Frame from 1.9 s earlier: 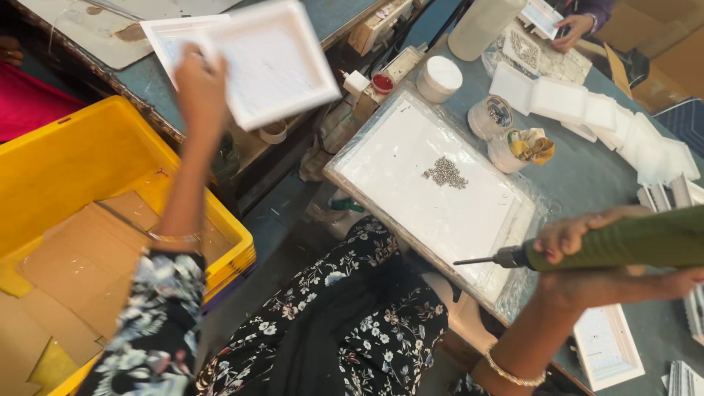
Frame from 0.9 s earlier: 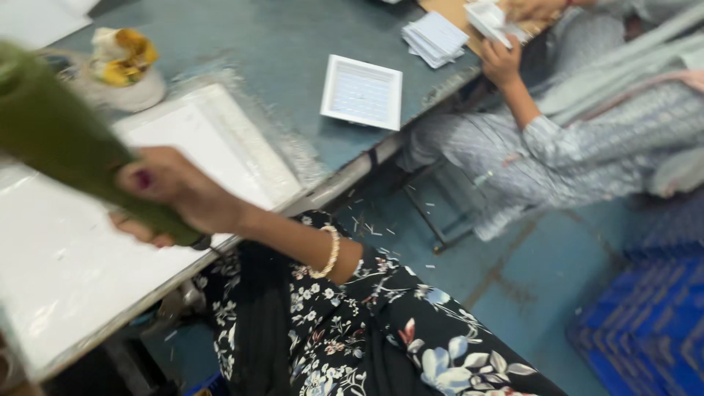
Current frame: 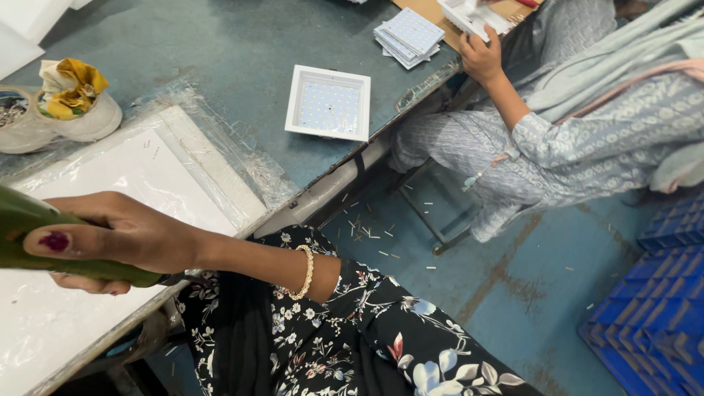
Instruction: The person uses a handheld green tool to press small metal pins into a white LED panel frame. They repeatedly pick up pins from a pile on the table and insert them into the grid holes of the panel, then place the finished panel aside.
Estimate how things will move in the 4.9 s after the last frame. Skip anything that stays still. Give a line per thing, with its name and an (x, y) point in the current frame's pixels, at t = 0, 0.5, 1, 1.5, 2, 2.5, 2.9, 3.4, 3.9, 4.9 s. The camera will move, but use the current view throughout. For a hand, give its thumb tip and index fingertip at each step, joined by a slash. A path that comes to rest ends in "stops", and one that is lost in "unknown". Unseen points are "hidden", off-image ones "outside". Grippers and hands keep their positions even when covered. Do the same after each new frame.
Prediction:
green electric screwdriver: (39, 236) (3, 219) (233, 152) (238, 107) outside (144, 13) (178, 10) outside outside outside
white square LED panel: (329, 103) (329, 103) (304, 107) (286, 146) (141, 262) (128, 278) (132, 273) (114, 278) stops
left hand: (53, 286)/(27, 295) (172, 166)/(146, 156) (227, 154)/(180, 204) (191, 156)/(133, 200) (105, 312)/(118, 299) (150, 315)/(99, 265) (159, 310)/(114, 258) (31, 234)/(18, 221) (37, 232)/(33, 232) (142, 295)/(140, 289)
right hand: (94, 238)/(35, 249) (164, 250)/(158, 280) (480, 16)/(469, 19) (482, 18)/(466, 39) (477, 34)/(462, 50) (474, 31)/(460, 53) (466, 31)/(454, 59) (445, 33)/(420, 68) outside/(44, 236) (68, 138)/outside

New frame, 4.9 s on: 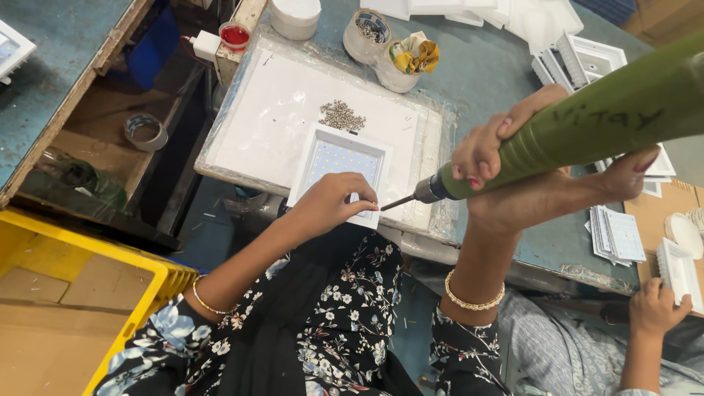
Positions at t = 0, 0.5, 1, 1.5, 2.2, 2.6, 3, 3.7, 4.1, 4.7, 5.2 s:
green electric screwdriver: (583, 126) (572, 124) (510, 140) (475, 145) (457, 148) (492, 143) (507, 136) (514, 132) (537, 135) (547, 138) (529, 139)
left hand: (374, 209)/(371, 203) (366, 212)/(370, 206) (343, 211)/(360, 179) (340, 216)/(359, 181) (342, 217)/(359, 182) (350, 224)/(351, 209) (354, 218)/(347, 217) (353, 221)/(345, 216) (353, 219)/(349, 215) (352, 218)/(349, 213) (356, 217)/(354, 207)
right hand: (679, 182)/(514, 151) (676, 178)/(497, 146) (536, 184)/(438, 159) (495, 182)/(415, 162) (472, 186)/(406, 159) (527, 181)/(429, 158) (559, 175)/(438, 154) (566, 173)/(446, 154) (598, 186)/(469, 150) (621, 189)/(481, 149) (561, 182)/(454, 154)

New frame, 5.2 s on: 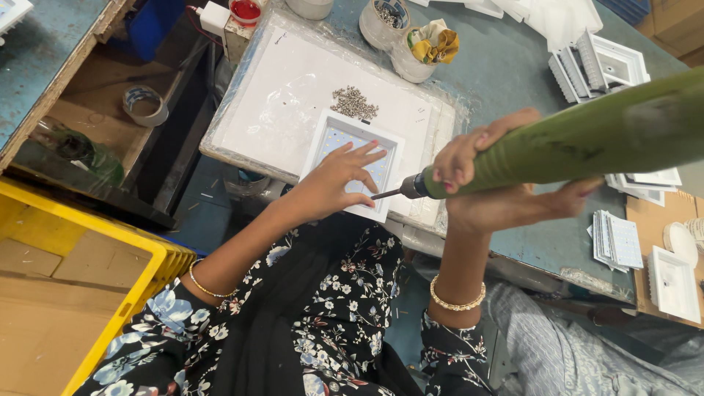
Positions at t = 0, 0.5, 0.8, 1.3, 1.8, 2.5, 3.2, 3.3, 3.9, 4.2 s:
green electric screwdriver: (577, 141) (519, 136) (519, 136) (549, 132) (568, 131) (590, 135) (546, 132) (530, 136) (523, 143) (527, 147)
left hand: (371, 206)/(369, 196) (354, 201)/(375, 162) (355, 201)/(373, 166) (367, 207)/(366, 203) (371, 202)/(364, 200) (372, 207)/(363, 202) (359, 199)/(374, 162) stops
right hand: (607, 190)/(492, 151) (545, 180)/(455, 152) (544, 180)/(458, 149) (591, 176)/(473, 148) (622, 180)/(492, 145) (655, 192)/(515, 145) (568, 180)/(469, 148) (556, 179)/(464, 148) (544, 188)/(457, 151) (550, 192)/(460, 156)

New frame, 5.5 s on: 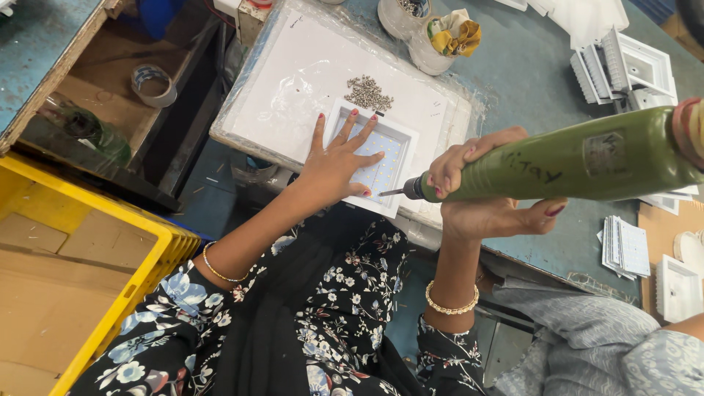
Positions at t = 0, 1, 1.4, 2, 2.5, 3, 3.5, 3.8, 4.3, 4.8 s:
green electric screwdriver: (556, 163) (603, 154) (623, 151) (636, 143) (626, 146) (610, 151) (603, 154) (597, 156) (590, 164) (661, 205)
right hand: (575, 213)/(479, 164) (656, 219)/(530, 158) (694, 227)/(548, 154) (675, 202)/(539, 153) (654, 202)/(527, 158) (644, 201)/(520, 160) (641, 204)/(517, 163) (633, 206)/(515, 164) (629, 212)/(513, 168) (688, 264)/(557, 205)

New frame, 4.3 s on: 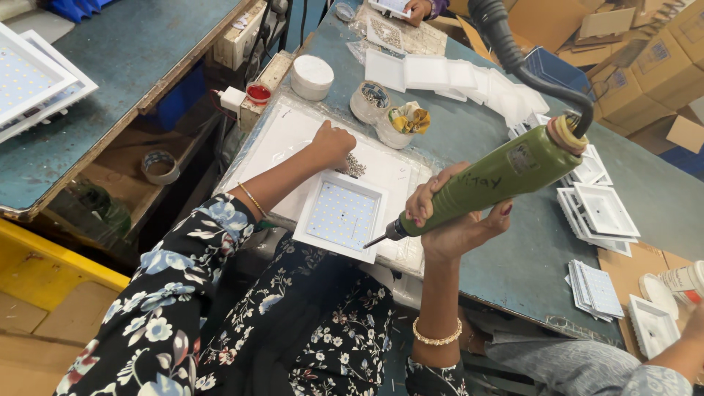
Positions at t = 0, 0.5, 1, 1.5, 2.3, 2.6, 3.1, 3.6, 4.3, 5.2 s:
green electric screwdriver: (487, 181) (538, 205) (571, 208) (568, 199) (556, 193) (555, 193) (534, 180) (463, 175) (470, 176) (457, 185)
left hand: (342, 167)/(342, 155) (344, 215)/(350, 205) (369, 268)/(366, 264) (370, 268)/(366, 263) (364, 251)/(367, 251) (364, 253)/(363, 251) (365, 243)/(370, 229) (346, 246)/(357, 204) stops
right hand: (516, 210)/(443, 192) (567, 245)/(475, 214) (622, 259)/(498, 218) (611, 245)/(491, 211) (610, 242)/(493, 203) (606, 241)/(488, 202) (565, 227)/(470, 195) (483, 203)/(422, 187) (485, 208)/(422, 189) (470, 210)/(414, 191)

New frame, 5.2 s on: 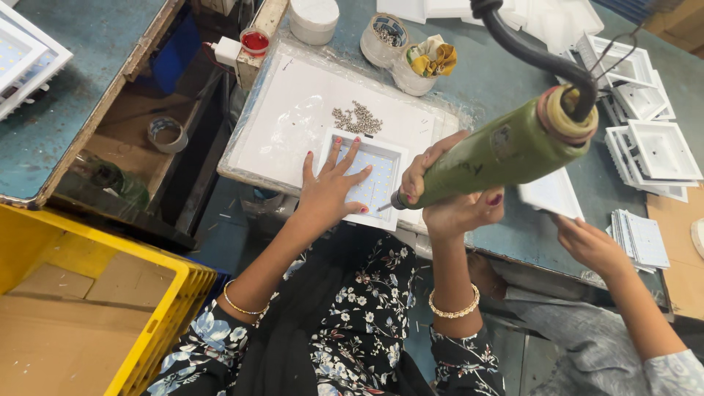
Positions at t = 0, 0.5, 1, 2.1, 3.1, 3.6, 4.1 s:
green electric screwdriver: (489, 156) (547, 133) (535, 134) (618, 84) (567, 74) (512, 63) (503, 68)
left hand: (362, 216)/(371, 172) (336, 116)/(335, 110) (339, 112)/(336, 105) (401, 214)/(388, 205) (393, 187)/(387, 153) (381, 201)/(377, 159) (380, 199)/(376, 159)
right hand: (506, 188)/(436, 164) (581, 178)/(480, 152) (568, 173)/(474, 151) (681, 134)/(525, 126) (619, 116)/(503, 91) (545, 92)/(464, 81) (529, 92)/(454, 83)

